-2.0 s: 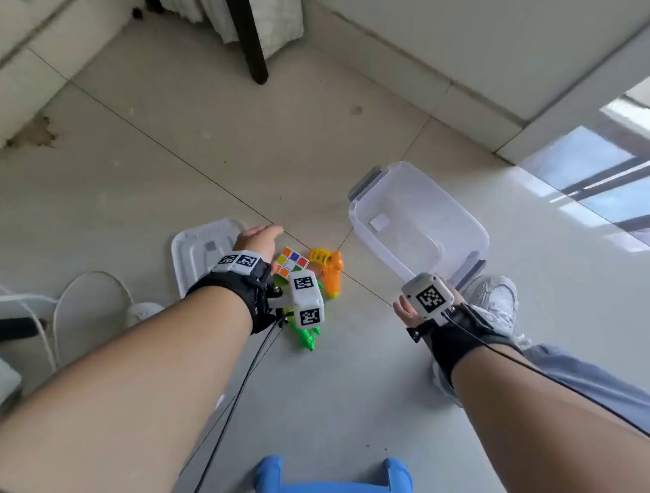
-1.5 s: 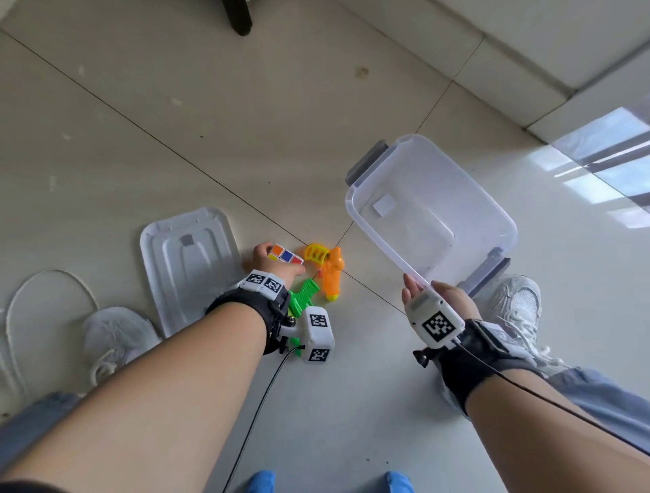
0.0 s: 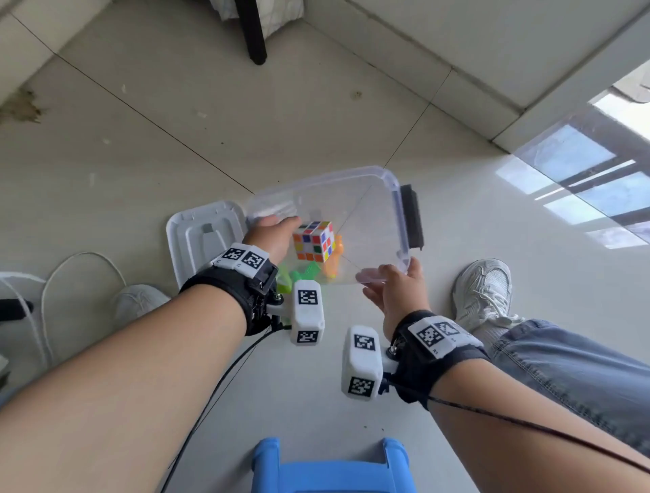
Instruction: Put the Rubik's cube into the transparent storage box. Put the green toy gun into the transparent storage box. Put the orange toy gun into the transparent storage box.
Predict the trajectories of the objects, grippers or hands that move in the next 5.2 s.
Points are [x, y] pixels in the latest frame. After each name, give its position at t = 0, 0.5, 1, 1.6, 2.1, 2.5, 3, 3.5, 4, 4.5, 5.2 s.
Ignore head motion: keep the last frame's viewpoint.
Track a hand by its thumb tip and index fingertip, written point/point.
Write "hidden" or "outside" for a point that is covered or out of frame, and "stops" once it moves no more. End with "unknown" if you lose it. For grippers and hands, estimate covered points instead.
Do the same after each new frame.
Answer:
transparent storage box: [333, 226] [393, 197] [386, 201] [385, 217] [343, 235] [331, 226] [342, 217] [405, 196] [400, 198] [394, 197] [383, 213]
Rubik's cube: [314, 241] [353, 204] [350, 206] [350, 224] hidden hidden hidden [361, 196] [359, 196] [354, 196] [345, 217]
green toy gun: [298, 274] [298, 274] [305, 276] [313, 263] [340, 237] [341, 243] [354, 229] [409, 210] [399, 203] [393, 203] [389, 219]
orange toy gun: [333, 258] [333, 258] [333, 258] [333, 258] [333, 258] [333, 258] [333, 258] [333, 258] [333, 258] [333, 260] [321, 249]
left hand: [304, 217]/[297, 222] [288, 259]/[284, 270] [293, 266]/[279, 285] [295, 246]/[294, 249] [321, 225]/[316, 228] [329, 227]/[318, 228] [316, 214]/[315, 209] [303, 233]/[303, 226] [318, 246]/[322, 227] [330, 259]/[324, 241] [303, 242]/[301, 230]
right hand: [381, 271]/[393, 251] [402, 258]/[399, 254] [401, 256]/[400, 253] [405, 273]/[404, 266] [381, 295]/[391, 290] [369, 292]/[380, 290] [375, 285]/[379, 280] [404, 258]/[388, 252] [403, 247]/[390, 245] [397, 248]/[391, 246] [396, 269]/[399, 264]

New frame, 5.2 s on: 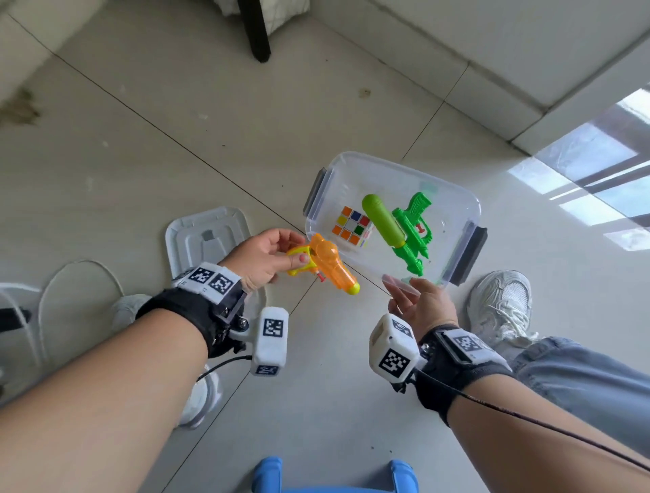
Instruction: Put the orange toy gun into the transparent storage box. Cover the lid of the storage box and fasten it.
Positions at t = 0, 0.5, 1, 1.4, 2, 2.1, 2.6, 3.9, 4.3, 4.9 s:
transparent storage box: [393, 221] [335, 245] [310, 243] [340, 221] [335, 220] [335, 221] [335, 229] [335, 229] [335, 229] hidden
white box lid with gray handle: [210, 249] [210, 249] [210, 249] [210, 249] [210, 249] [210, 265] [218, 266] [322, 178] [341, 191] [323, 221]
Rubik's cube: [351, 227] [299, 269] [294, 250] [290, 236] [283, 221] [283, 221] [284, 222] [284, 222] [284, 222] hidden
green toy gun: [400, 230] [353, 249] [321, 238] [343, 230] [330, 228] [330, 230] [329, 232] [329, 232] [329, 232] hidden
orange toy gun: [326, 261] [313, 243] [326, 269] [336, 267] [316, 256] [314, 258] [315, 258] [315, 258] [315, 258] hidden
left hand: [307, 255]/[305, 242] [290, 254]/[285, 236] [284, 254]/[289, 241] [201, 247]/[207, 247] [184, 286]/[184, 294] [188, 291]/[187, 296] [193, 293]/[185, 296] [238, 225]/[247, 214] [265, 236]/[245, 193] [241, 195]/[244, 187]
right hand: [406, 284]/[410, 277] [367, 314]/[377, 308] [349, 306]/[356, 301] [357, 286]/[358, 279] [337, 277]/[328, 273] [335, 277]/[326, 277] [331, 270]/[330, 291] [449, 89]/[370, 191] [413, 225]/[410, 225] [379, 280]/[389, 235]

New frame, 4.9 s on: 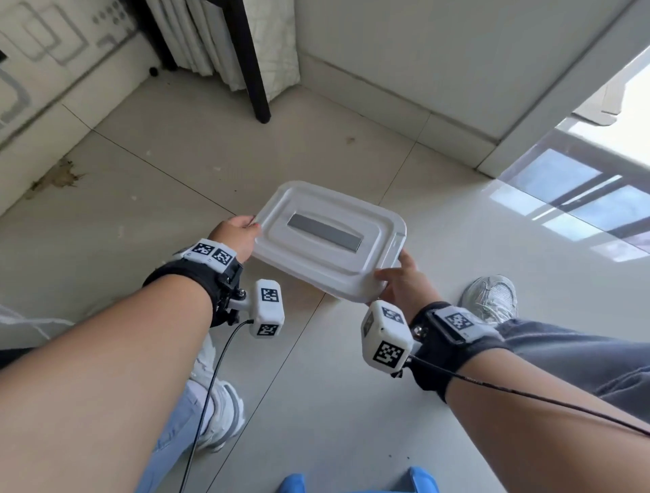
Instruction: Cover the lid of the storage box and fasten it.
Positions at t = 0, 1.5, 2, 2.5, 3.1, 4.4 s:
white box lid with gray handle: [327, 239] [320, 256] stops
left hand: [259, 224]/[260, 219] [264, 270]/[255, 269] [267, 272]/[258, 271] [273, 264]/[254, 254] [271, 266]/[254, 257] [275, 264]/[264, 269]
right hand: [377, 281]/[382, 246] [359, 266]/[373, 258] [374, 276]/[384, 262] [361, 274]/[376, 280] [368, 278]/[381, 275] [363, 285]/[378, 287]

